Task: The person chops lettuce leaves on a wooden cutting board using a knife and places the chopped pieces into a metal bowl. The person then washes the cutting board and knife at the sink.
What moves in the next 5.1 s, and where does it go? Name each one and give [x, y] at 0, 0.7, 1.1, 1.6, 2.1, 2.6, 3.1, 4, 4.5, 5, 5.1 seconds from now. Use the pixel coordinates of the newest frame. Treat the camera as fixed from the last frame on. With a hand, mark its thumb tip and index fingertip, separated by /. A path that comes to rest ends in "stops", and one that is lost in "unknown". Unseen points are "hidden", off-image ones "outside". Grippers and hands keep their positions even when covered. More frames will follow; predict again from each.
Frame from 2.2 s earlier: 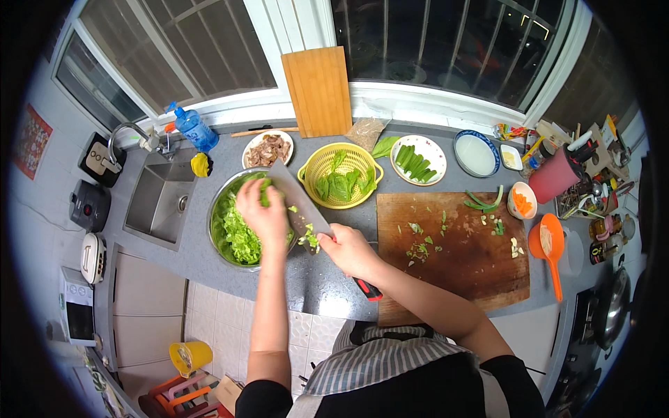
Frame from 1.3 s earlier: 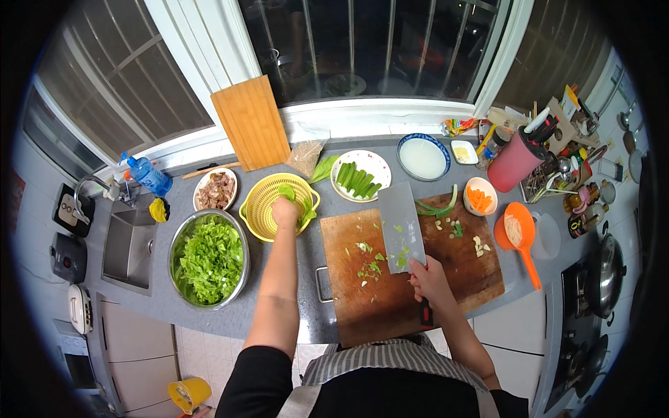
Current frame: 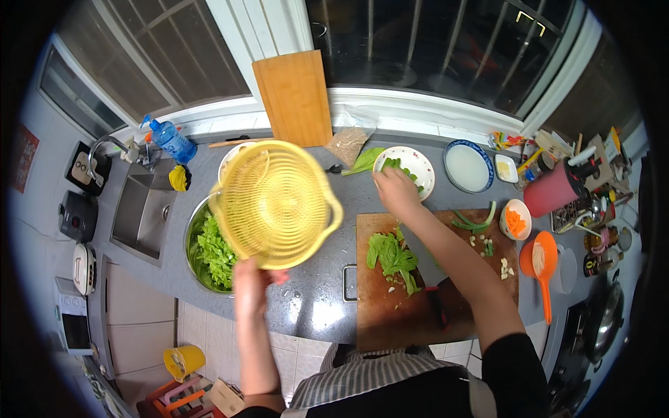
cleaver with red and black handle: [426, 269] [426, 269] [426, 269] [426, 269] [426, 269] [425, 259] [441, 281] [478, 276] [478, 274] [452, 270] [440, 266]
yellow plastic colander: [276, 206] [191, 264] [205, 255] [321, 195] [302, 162] stops
bunch of lettuce leaves: [393, 257] [393, 257] [393, 257] [393, 257] [393, 257] [400, 251] [391, 251] [418, 211] [395, 231] [406, 250] [402, 250]
single lettuce leaf: [365, 160] [296, 219] [310, 239] [401, 244] [414, 254] [437, 242] [437, 242] hidden hidden hidden hidden
left hand: [258, 254]/[273, 253] [187, 308]/[198, 307] [194, 300]/[207, 300] [297, 227]/[315, 232] [290, 182]/[305, 188] [394, 250]/[371, 227] [378, 254]/[370, 224] [410, 227]/[405, 213] [392, 240]/[380, 224] [395, 268]/[387, 225] [392, 271]/[381, 227]
right hand: [383, 190]/[379, 182] [288, 210]/[277, 199] [301, 235]/[299, 228] [406, 249]/[410, 231] [420, 264]/[420, 249] [425, 299]/[435, 276] [454, 318]/[451, 302] [475, 315]/[479, 300] [473, 313]/[478, 299] [452, 301]/[456, 298] [441, 298]/[447, 294]

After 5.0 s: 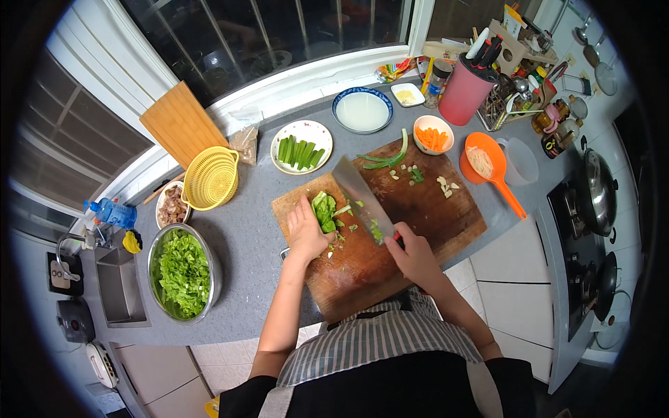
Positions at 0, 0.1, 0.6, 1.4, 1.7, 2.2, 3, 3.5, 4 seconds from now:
cleaver with red and black handle: [370, 211] [355, 212] [329, 226] [382, 197] [377, 204] [349, 204] [337, 200] [332, 202] [328, 204]
left hand: [330, 233]/[303, 198] [329, 238]/[298, 202] [314, 235]/[313, 231] [333, 216]/[313, 190] [333, 222]/[319, 191] [319, 218]/[322, 209] [317, 226]/[321, 213] [316, 226]/[320, 219] [316, 227]/[319, 220]
right hand: [387, 240]/[393, 237] [375, 242]/[381, 236] [355, 246]/[360, 242] [397, 228]/[408, 231] [394, 234]/[405, 235] [367, 226]/[378, 223] [362, 224]/[371, 222] [358, 224]/[367, 223] [352, 225]/[360, 225]

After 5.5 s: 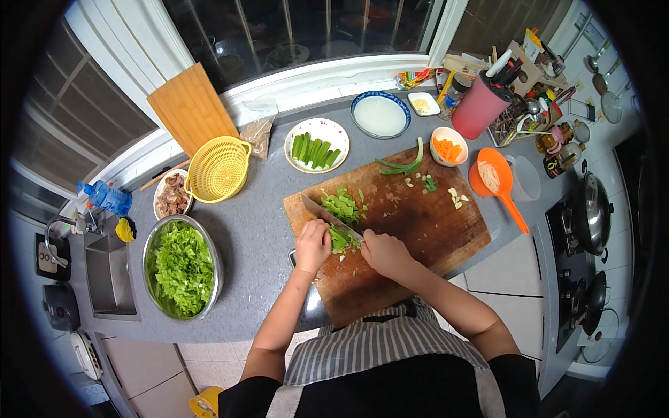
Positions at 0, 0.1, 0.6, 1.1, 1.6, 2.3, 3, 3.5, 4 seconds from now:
cleaver with red and black handle: [341, 226] [339, 225] [335, 223] [357, 193] [351, 219] [212, 259] [405, 204] [422, 218] [369, 234]
bunch of lettuce leaves: [341, 216] [341, 215] [338, 216] [334, 222] [330, 206] [170, 256] hidden hidden hidden
left hand: [324, 230]/[326, 227] [326, 231]/[327, 228] [317, 236]/[319, 230] [305, 235]/[307, 226] [328, 199]/[321, 190] [165, 250]/[156, 248] [222, 228]/[222, 218] [343, 225]/[348, 222] [170, 248]/[170, 240]
right hand: [363, 242]/[371, 241] [359, 244]/[366, 243] [358, 242]/[367, 240] [377, 220]/[386, 222] [365, 244]/[373, 243] [236, 280]/[242, 278] [414, 226]/[413, 228] [431, 243]/[430, 247] [386, 263]/[395, 265]

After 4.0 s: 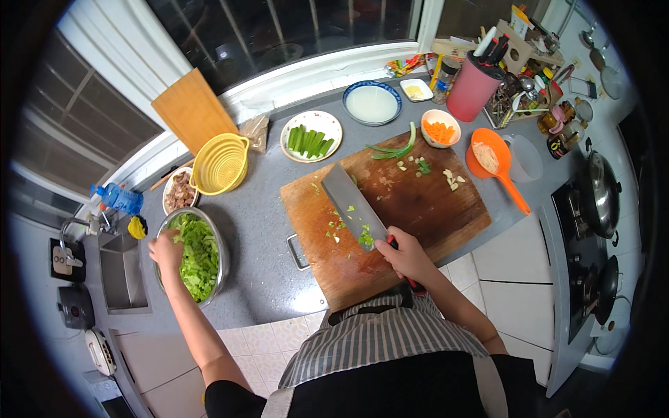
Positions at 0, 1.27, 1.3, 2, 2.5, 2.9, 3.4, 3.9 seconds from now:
cleaver with red and black handle: [361, 216] [371, 230] [372, 230] [385, 224] stops
whole green onion: [395, 150] [395, 150] [395, 150] [395, 150] [411, 144] [407, 147] [373, 123] [308, 95]
small bowl of carrot strips: [440, 129] [440, 129] [440, 129] [440, 129] [451, 119] stops
left hand: [178, 238]/[178, 230] [201, 218]/[194, 219] [205, 214]/[197, 210] [341, 180]/[343, 174] [384, 161]/[386, 157] [394, 159]/[392, 151] [361, 134]/[359, 130] [302, 87]/[301, 92]
right hand: [379, 245]/[388, 247] [382, 258]/[390, 246] [381, 258]/[389, 246] [443, 147]/[448, 150] [446, 128]/[447, 134] [435, 144]/[430, 141] [449, 175]/[443, 172] [453, 193]/[446, 190]

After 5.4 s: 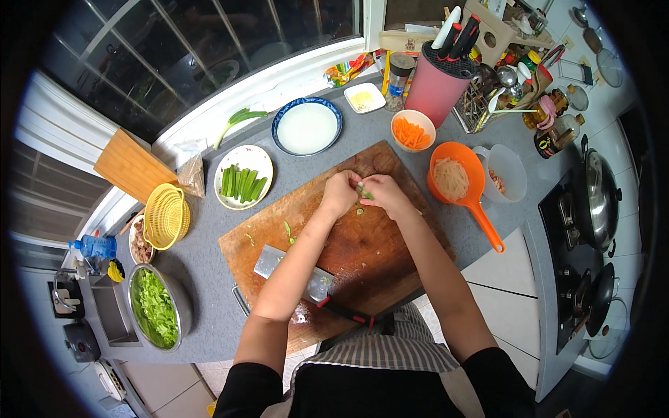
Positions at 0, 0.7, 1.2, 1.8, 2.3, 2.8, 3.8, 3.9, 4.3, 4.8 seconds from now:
chopped green onion pieces: [363, 191] [398, 200] [390, 197] [403, 201] [370, 211] [281, 176] [253, 163] stops
garlic slices: [407, 214] [407, 214] [407, 214] [407, 214] [407, 214] [407, 214] [407, 214] [407, 214] [407, 214] [387, 218]
green vegetable strips: [243, 184] [243, 184] [243, 184] [243, 184] [228, 183] [224, 178] [227, 182] [226, 179] [236, 185] [236, 185]
left hand: [359, 192]/[360, 186] [359, 201]/[361, 189] [382, 180]/[382, 173] [389, 199]/[392, 195] [265, 182]/[263, 176] [258, 192]/[257, 185] [241, 199]/[241, 189] [246, 183]/[247, 173] [258, 151]/[253, 152] [232, 189]/[230, 174]
right hand: [363, 184]/[360, 185] [396, 182]/[394, 188] [393, 179]/[388, 183] [405, 185]/[399, 186] [371, 191]/[366, 195] [274, 165]/[271, 169] [269, 147]/[264, 144] [289, 155]/[285, 152] [417, 237]/[423, 206] [390, 220]/[391, 212]

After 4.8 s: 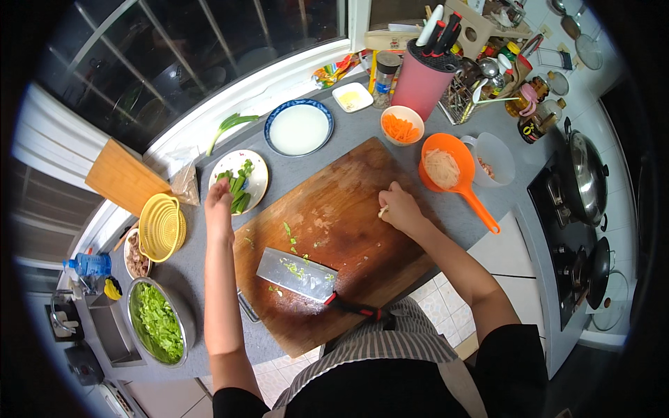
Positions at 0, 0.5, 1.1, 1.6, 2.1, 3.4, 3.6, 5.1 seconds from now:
garlic slices: [385, 210] [401, 194] [416, 236] [405, 216] [412, 229] [256, 185] [256, 185] hidden
left hand: [229, 194]/[225, 179] [292, 252]/[294, 243] [397, 216]/[397, 207] [372, 213]/[373, 208] [387, 227]/[390, 221] [217, 342]/[222, 341] [216, 335]/[221, 336] [499, 340]/[500, 341]
right hand: [387, 213]/[387, 206] [404, 192]/[406, 188] [413, 242]/[415, 237] [401, 223]/[401, 220] [409, 235]/[410, 233] [267, 168]/[261, 172] [269, 181]/[257, 163] [534, 351]/[536, 350]

